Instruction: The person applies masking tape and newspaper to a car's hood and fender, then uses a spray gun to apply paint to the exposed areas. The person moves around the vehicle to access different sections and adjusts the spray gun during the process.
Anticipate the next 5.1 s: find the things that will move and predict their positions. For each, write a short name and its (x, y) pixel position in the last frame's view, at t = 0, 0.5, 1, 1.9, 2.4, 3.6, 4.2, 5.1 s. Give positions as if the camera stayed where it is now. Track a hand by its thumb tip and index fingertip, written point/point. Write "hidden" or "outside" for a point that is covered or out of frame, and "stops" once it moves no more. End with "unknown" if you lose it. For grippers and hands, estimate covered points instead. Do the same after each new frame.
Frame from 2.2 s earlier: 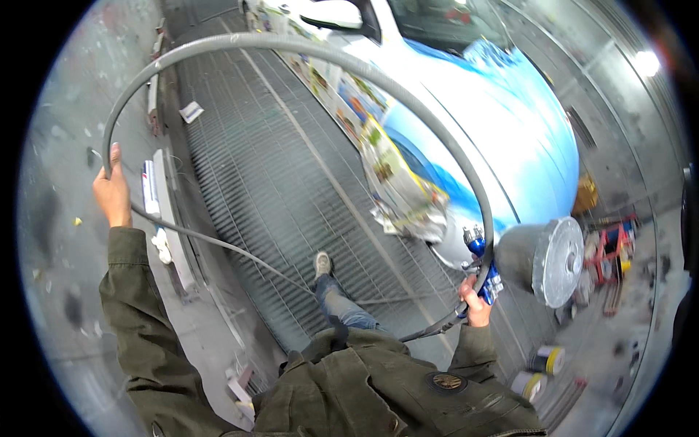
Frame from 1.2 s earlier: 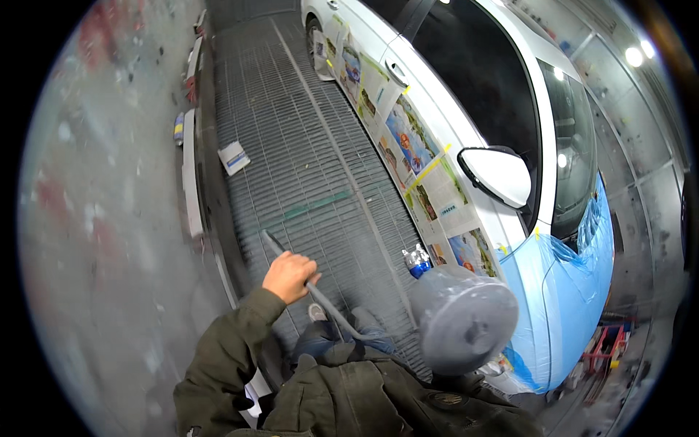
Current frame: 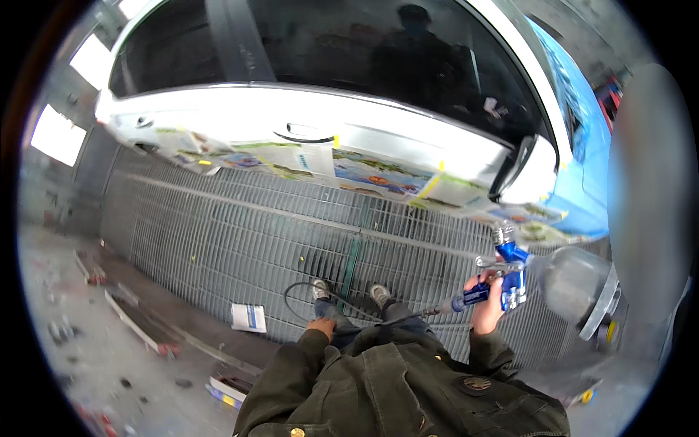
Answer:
blue spray gun with grey cup: (516, 267) (501, 335) (482, 301) (443, 272) (447, 272) (424, 258) (424, 260) (440, 270)
grey air hose: (366, 327) (319, 315) (346, 279) (358, 263) (369, 279) (328, 242) (327, 243) (368, 281)
left hand: (329, 331)/(331, 327) (282, 302)/(279, 300) (297, 273)/(296, 269) (314, 231)/(312, 229) (349, 261)/(356, 255) (401, 278)/(402, 278) (400, 280)/(400, 279) (356, 267)/(353, 264)
right hand: (501, 278)/(492, 261) (481, 335)/(489, 320) (472, 296)/(479, 291) (435, 271)/(439, 266) (440, 274)/(444, 269) (419, 263)/(419, 257) (418, 264)/(416, 259) (433, 271)/(432, 266)

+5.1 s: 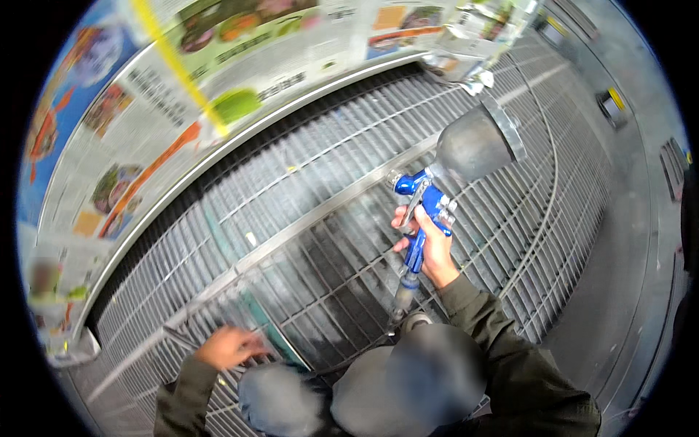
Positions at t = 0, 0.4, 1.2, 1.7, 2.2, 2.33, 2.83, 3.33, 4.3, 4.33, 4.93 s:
blue spray gun with grey cup: (431, 191) (459, 144) (457, 93) (458, 83) (419, 111) (402, 118) (336, 168) (428, 104) (283, 196) (287, 197) (335, 196)
grey air hose: (306, 373) (304, 342) (378, 264) (386, 253) (357, 298) (342, 311) (300, 360) (350, 290) (194, 393) (192, 388) (171, 367)
left hand: (264, 353)/(260, 348) (177, 365)/(168, 368) (275, 351)/(258, 354) (288, 343)/(265, 355) (268, 361)/(248, 367) (257, 368)/(237, 377) (212, 392)/(196, 408) (234, 382)/(217, 384) (138, 387)/(137, 397) (138, 383)/(136, 392) (129, 380)/(134, 382)
right hand: (419, 208)/(407, 204) (449, 152)/(440, 150) (446, 98)/(442, 100) (448, 90)/(447, 94) (410, 122)/(408, 129) (392, 132)/(391, 138) (333, 187)/(323, 178) (415, 114)/(411, 117) (279, 219)/(272, 211) (283, 220)/(276, 210) (319, 207)/(319, 194)

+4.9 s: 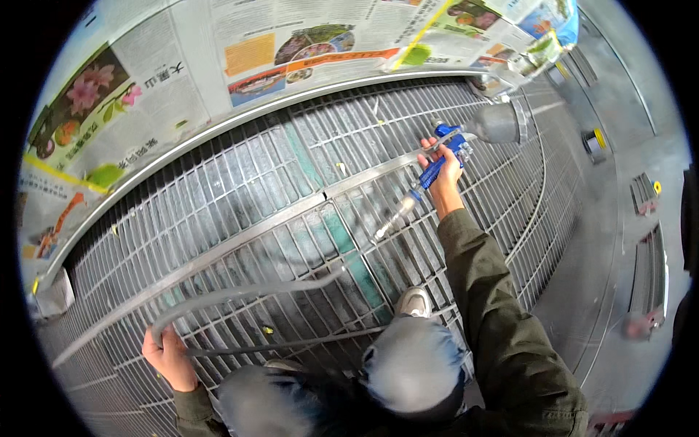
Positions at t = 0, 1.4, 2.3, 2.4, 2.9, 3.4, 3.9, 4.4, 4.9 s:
blue spray gun with grey cup: (454, 142) (403, 124) (498, 107) (480, 114) (322, 171) (357, 203) (254, 214) (260, 187) (147, 242)
grey air hose: (262, 288) (302, 289) (391, 203) (358, 246) (215, 328) (180, 330) (158, 389) (148, 376) (132, 404)
left hand: (163, 322)/(171, 326) (197, 324)/(192, 344) (334, 298)/(310, 289) (296, 309)/(275, 300) (167, 335)/(176, 340) (131, 331)/(134, 327) (116, 391)/(127, 403) (116, 395)/(128, 406) (126, 433)/(138, 436)
right hand: (442, 147)/(438, 140) (392, 138)/(388, 142) (489, 109)/(488, 110) (473, 117)/(472, 118) (325, 203)/(317, 179) (338, 224)/(340, 201) (246, 230)/(246, 219) (253, 197)/(251, 202) (146, 255)/(147, 259)

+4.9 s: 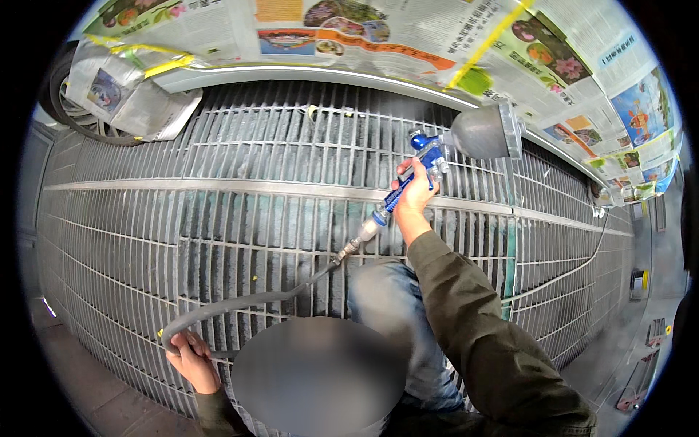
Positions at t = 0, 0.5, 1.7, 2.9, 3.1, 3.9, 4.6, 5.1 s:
blue spray gun with grey cup: (433, 151) (325, 128) (481, 154) (546, 247) (514, 263) (543, 266) hidden hidden
grey air hose: (251, 299) (191, 319) (279, 299) (471, 273) (467, 271) (441, 263) hidden hidden
left hand: (172, 333)/(188, 343) (149, 368)/(169, 378) (170, 320)/(180, 336) (364, 268)/(347, 279) (420, 283)/(401, 299) (352, 264)/(337, 252) (331, 305)/(308, 282) (630, 185)/(623, 189)
right hand: (415, 159)/(412, 162) (304, 145)/(306, 146) (462, 166)/(461, 164) (536, 248)/(537, 237) (505, 267)/(504, 255) (527, 262)/(540, 247) unknown

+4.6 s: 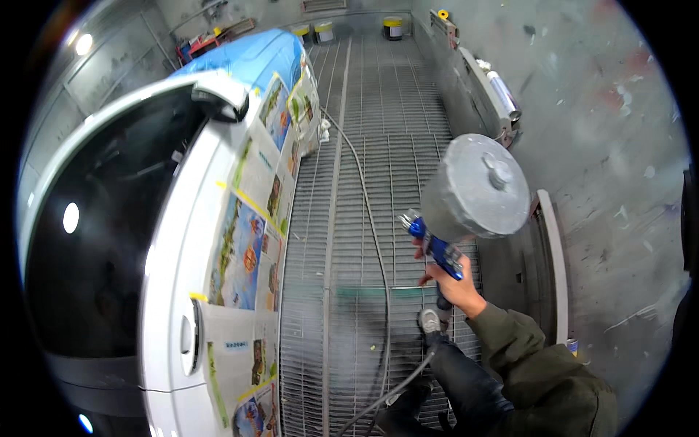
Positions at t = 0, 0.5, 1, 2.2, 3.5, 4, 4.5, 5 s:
blue spray gun with grey cup: (437, 243) (520, 176) (530, 138) (424, 26) outside (335, 2) outside outside
grey air hose: (388, 395) (429, 374) (442, 284) (380, 101) (366, 58) (387, 48) stops
left hand: (353, 431)/(349, 432) (317, 406)/(320, 410) (357, 354)/(366, 364) (364, 185)/(371, 201) (392, 93)/(403, 96) (413, 71)/(420, 69) (412, 71)/(419, 70) (415, 77)/(423, 79)
right hand: (428, 267)/(423, 242) (520, 193)/(508, 180) (526, 146)/(518, 142) (417, 27)/(416, 29) (359, 2)/(358, 5) (337, 3)/(334, 7) outside/(329, 4) outside

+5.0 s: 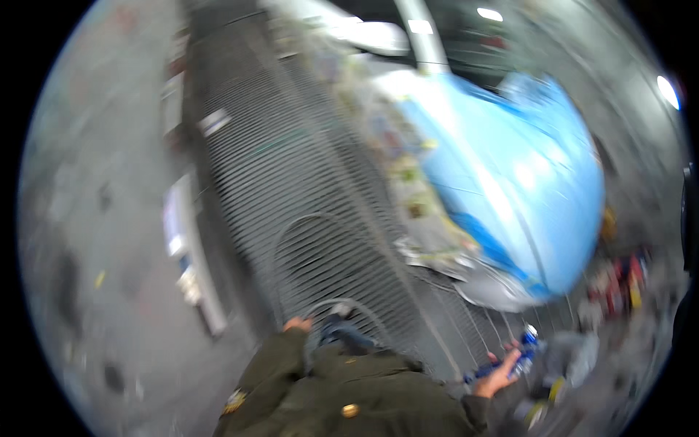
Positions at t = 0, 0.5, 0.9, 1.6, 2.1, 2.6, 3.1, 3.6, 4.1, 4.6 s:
blue spray gun with grey cup: (529, 350) (516, 367) (515, 373) (522, 366) (516, 364) (512, 367) (510, 368) (508, 370) (510, 371) (513, 374)
grey air hose: (355, 305) (376, 309) (383, 304) (382, 309) (370, 309) (380, 317) (377, 309) (381, 311) (383, 311) (368, 294)
left hand: (313, 317)/(305, 327) (302, 295)/(293, 303) (307, 283)/(299, 291) (305, 301)/(298, 313) (302, 308)/(294, 316) (302, 304)/(295, 311) (298, 289)/(291, 294) (301, 284)/(293, 289) (300, 281)/(292, 286) (312, 295)/(302, 303)
right hand: (520, 351)/(524, 344) (504, 366)/(510, 360) (504, 373)/(510, 367) (507, 365)/(513, 357) (505, 365)/(513, 358) (501, 365)/(508, 358) (498, 365)/(505, 359) (498, 367)/(505, 363) (499, 369)/(505, 364) (502, 372)/(507, 366)

